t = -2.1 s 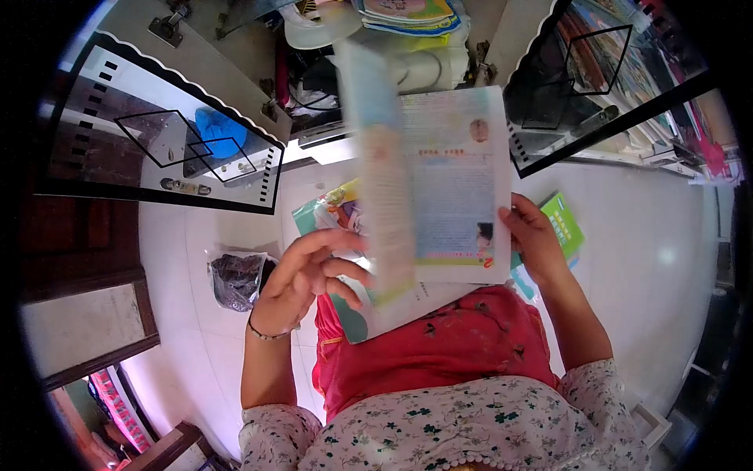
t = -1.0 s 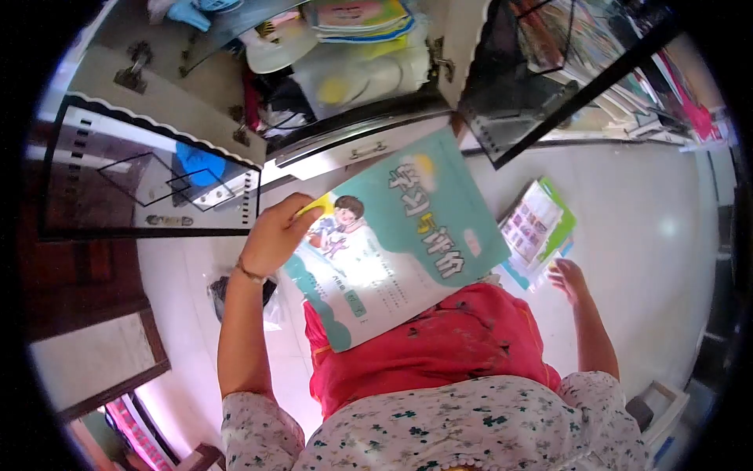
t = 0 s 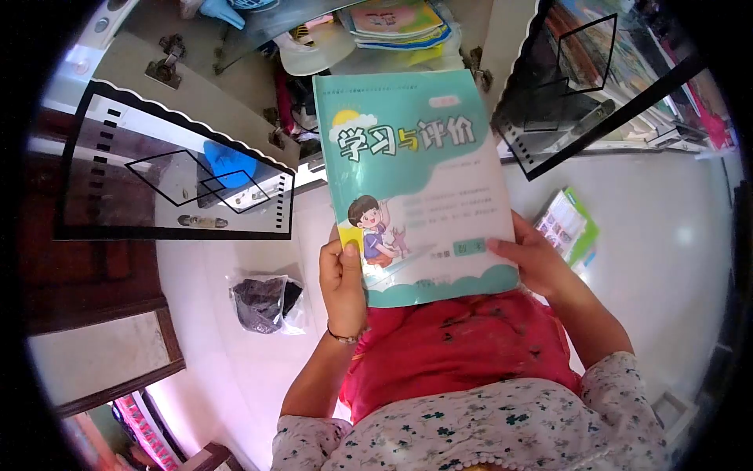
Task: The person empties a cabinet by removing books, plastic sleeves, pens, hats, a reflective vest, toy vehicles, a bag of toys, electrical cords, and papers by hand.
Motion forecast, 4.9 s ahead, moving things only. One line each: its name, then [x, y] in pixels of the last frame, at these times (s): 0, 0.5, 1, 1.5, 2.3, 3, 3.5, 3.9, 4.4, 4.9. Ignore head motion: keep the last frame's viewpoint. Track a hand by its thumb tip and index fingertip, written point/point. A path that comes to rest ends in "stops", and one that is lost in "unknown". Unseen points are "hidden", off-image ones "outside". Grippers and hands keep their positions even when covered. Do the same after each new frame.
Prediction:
teal and white workbook: [418, 188] [542, 231] [575, 216] stops
green and orange book with two children: [394, 20] [394, 20] [394, 20] [394, 20] [401, 20] [436, 48] [444, 220] [445, 224] [437, 216] [522, 234]
beige and blue calligraphy book: hidden hidden hidden hidden hidden [432, 64] [427, 227] [432, 227] [431, 222] [417, 227]
blue English workbook: [404, 40] [404, 40] [404, 40] [404, 40] [414, 42] [457, 99] [459, 245] [459, 243] [457, 236] [439, 320]
left hand: [348, 248]/[354, 242] [390, 238]/[403, 228] [415, 202]/[421, 192] [364, 54]/[365, 51] [358, 31]/[358, 32] [393, 77]/[402, 78] [404, 298]/[399, 277] [402, 308]/[380, 284] stops
right hand: [495, 238]/[482, 210] [589, 275]/[576, 262] [600, 284]/[604, 282] [506, 236]/[505, 208] [480, 236]/[471, 215] [477, 235]/[467, 214] [517, 200]/[504, 193] [518, 217]/[517, 193] [509, 233]/[521, 229] [584, 257]/[579, 243]

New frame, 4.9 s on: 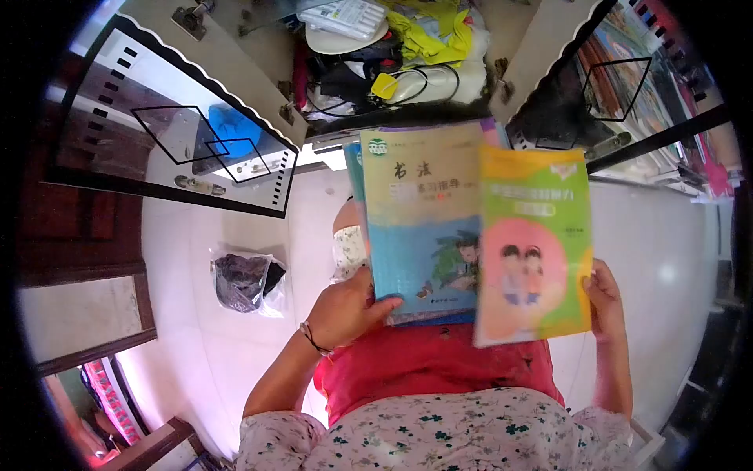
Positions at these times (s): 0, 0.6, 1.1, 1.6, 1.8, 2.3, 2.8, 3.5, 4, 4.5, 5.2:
green and orange book with two children: [533, 245] [567, 263] [567, 263] [567, 263] [567, 263] [567, 263] [567, 263] [567, 263] [567, 263] [567, 263] hidden
beige and blue calligraphy book: [424, 224] [446, 220] [441, 219] [436, 220] [412, 220] [418, 219] [428, 219] [446, 217] [554, 238] [580, 291] [570, 263]
blue and green math textbook: [354, 171] [370, 170] [361, 171] [361, 171] [361, 171] [361, 171] [361, 171] [361, 171] [430, 227] [443, 225] [441, 224]
pink science textbook: hidden [525, 220] [504, 182] stops
blue English workbook: [435, 319] [492, 317] [485, 313] stops
left hand: [397, 305]/[378, 274] [402, 303]/[387, 267] [407, 303]/[389, 265] [420, 269]/[428, 255] [353, 279]/[368, 254] [316, 251]/[364, 242] [342, 251]/[384, 240] [374, 264]/[365, 233] [395, 269]/[391, 234] [402, 270]/[410, 243] [384, 272]/[374, 234]
right hand: [580, 276]/[577, 262] [600, 304]/[601, 300] [513, 261]/[517, 226] [461, 301]/[451, 284] [516, 253]/[511, 235] [516, 241]/[515, 219] [521, 229]/[513, 218] [514, 232]/[509, 224] [591, 266]/[579, 249] [598, 326]/[603, 320] [513, 284]/[519, 254]

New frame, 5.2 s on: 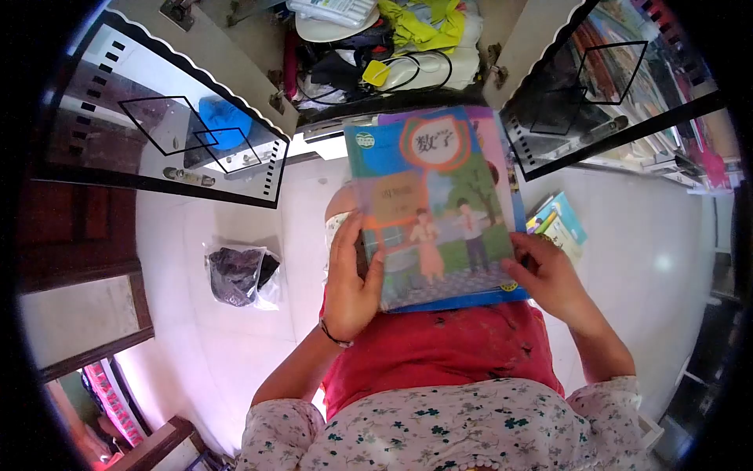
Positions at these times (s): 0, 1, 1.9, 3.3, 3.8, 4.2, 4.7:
blue and green math textbook: [432, 207] [619, 202] [646, 119] hidden hidden hidden hidden
pink science textbook: [491, 165] [452, 190] [472, 186] [461, 215] [497, 209] [573, 261] [591, 238]
blue English workbook: [476, 298] [476, 298] [476, 298] [476, 298] [422, 179] [452, 206] [455, 208]
left hand: [375, 257]/[363, 219] [435, 289]/[445, 261] [434, 294]/[437, 256] [501, 295]/[525, 252] [421, 212]/[427, 185] [423, 231]/[426, 204] [409, 262]/[420, 229]
right hand: [507, 268]/[513, 237] [623, 313]/[627, 297] [678, 134]/[673, 138] [512, 235]/[491, 224] [526, 241]/[515, 229] [588, 279]/[582, 272] [560, 245]/[543, 240]

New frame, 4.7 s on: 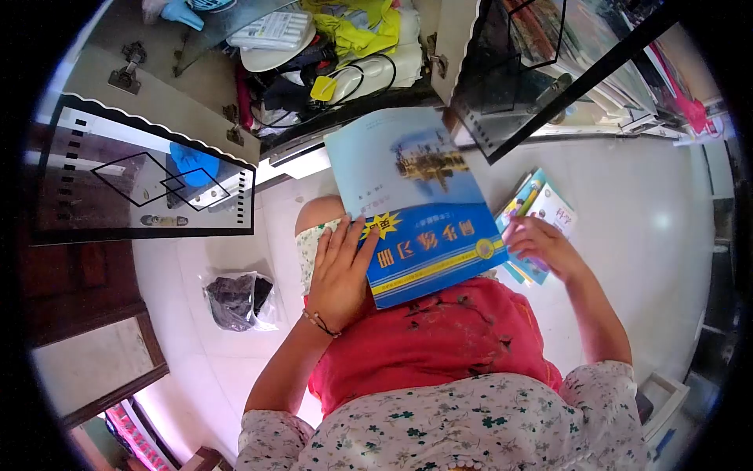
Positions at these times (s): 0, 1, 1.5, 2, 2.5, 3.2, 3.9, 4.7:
blue English workbook: [415, 206] [450, 187] [458, 195] [438, 196] [423, 194] [430, 193] [450, 203] [575, 233]
left hand: [369, 267]/[372, 234] [423, 263]/[428, 227] [445, 275]/[453, 245] [488, 241]/[484, 215] [325, 201]/[350, 187] [340, 202]/[370, 190] [394, 242]/[397, 221] [336, 197]/[342, 181]
right hand: [530, 224]/[513, 222] [505, 198]/[487, 171] [511, 190]/[491, 184] [478, 199]/[472, 165] [510, 192]/[493, 180] [509, 190]/[489, 184] [523, 187]/[484, 193] [596, 262]/[594, 251]

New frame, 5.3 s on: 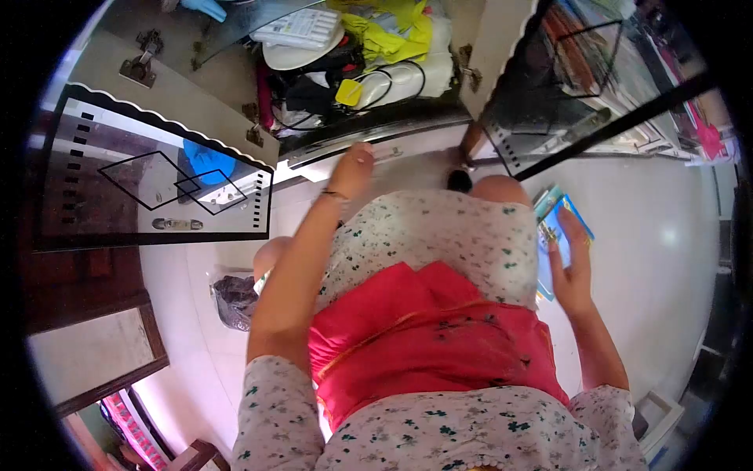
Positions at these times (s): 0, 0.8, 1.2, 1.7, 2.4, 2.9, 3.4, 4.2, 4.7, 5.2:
translucent plastic sleeves: [406, 177] [397, 231] [407, 218] [380, 174] [348, 128] [359, 136] [388, 153] [395, 137] [410, 135] [414, 132]
left hand: [371, 158]/[371, 147] [388, 260]/[386, 259] [395, 234]/[395, 236] [311, 170]/[312, 172] [290, 211]/[301, 205] [300, 217]/[313, 213] [325, 231]/[335, 229] [349, 246]/[359, 236] [367, 248]/[374, 241] [367, 255]/[364, 265]
right hand: [554, 244]/[559, 218] [510, 233]/[505, 216] [504, 235]/[496, 216] [490, 244]/[482, 227] [513, 201]/[485, 186] [500, 244]/[482, 208] [493, 245]/[481, 204] [499, 238]/[483, 212] [514, 231]/[499, 208] [519, 231]/[506, 209]

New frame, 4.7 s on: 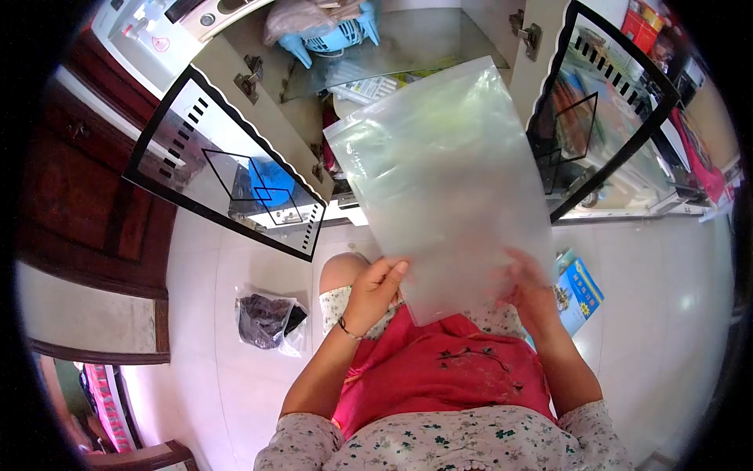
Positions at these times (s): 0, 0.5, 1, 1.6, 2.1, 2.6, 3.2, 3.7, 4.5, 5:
translucent plastic sleeves: [445, 191] [446, 189] [408, 169] [469, 224] [467, 218] [473, 244] [530, 305] [586, 320] [570, 281] [570, 281]
left hand: [403, 266]/[408, 265] [402, 271]/[397, 282] [249, 152]/[266, 129] [358, 226]/[379, 230] [418, 272]/[422, 274] [421, 281]/[428, 271] [437, 286]/[447, 283] [448, 277]/[456, 278] [410, 218]/[418, 213] [362, 90]/[365, 98]
right hand: [517, 264]/[509, 250] [522, 265]/[513, 249] [517, 276]/[509, 254] [527, 274]/[520, 255] [533, 273]/[524, 254] [565, 274]/[542, 263] [575, 333]/[567, 321] [595, 352]/[597, 347] [453, 259]/[447, 250] [449, 269]/[442, 260]

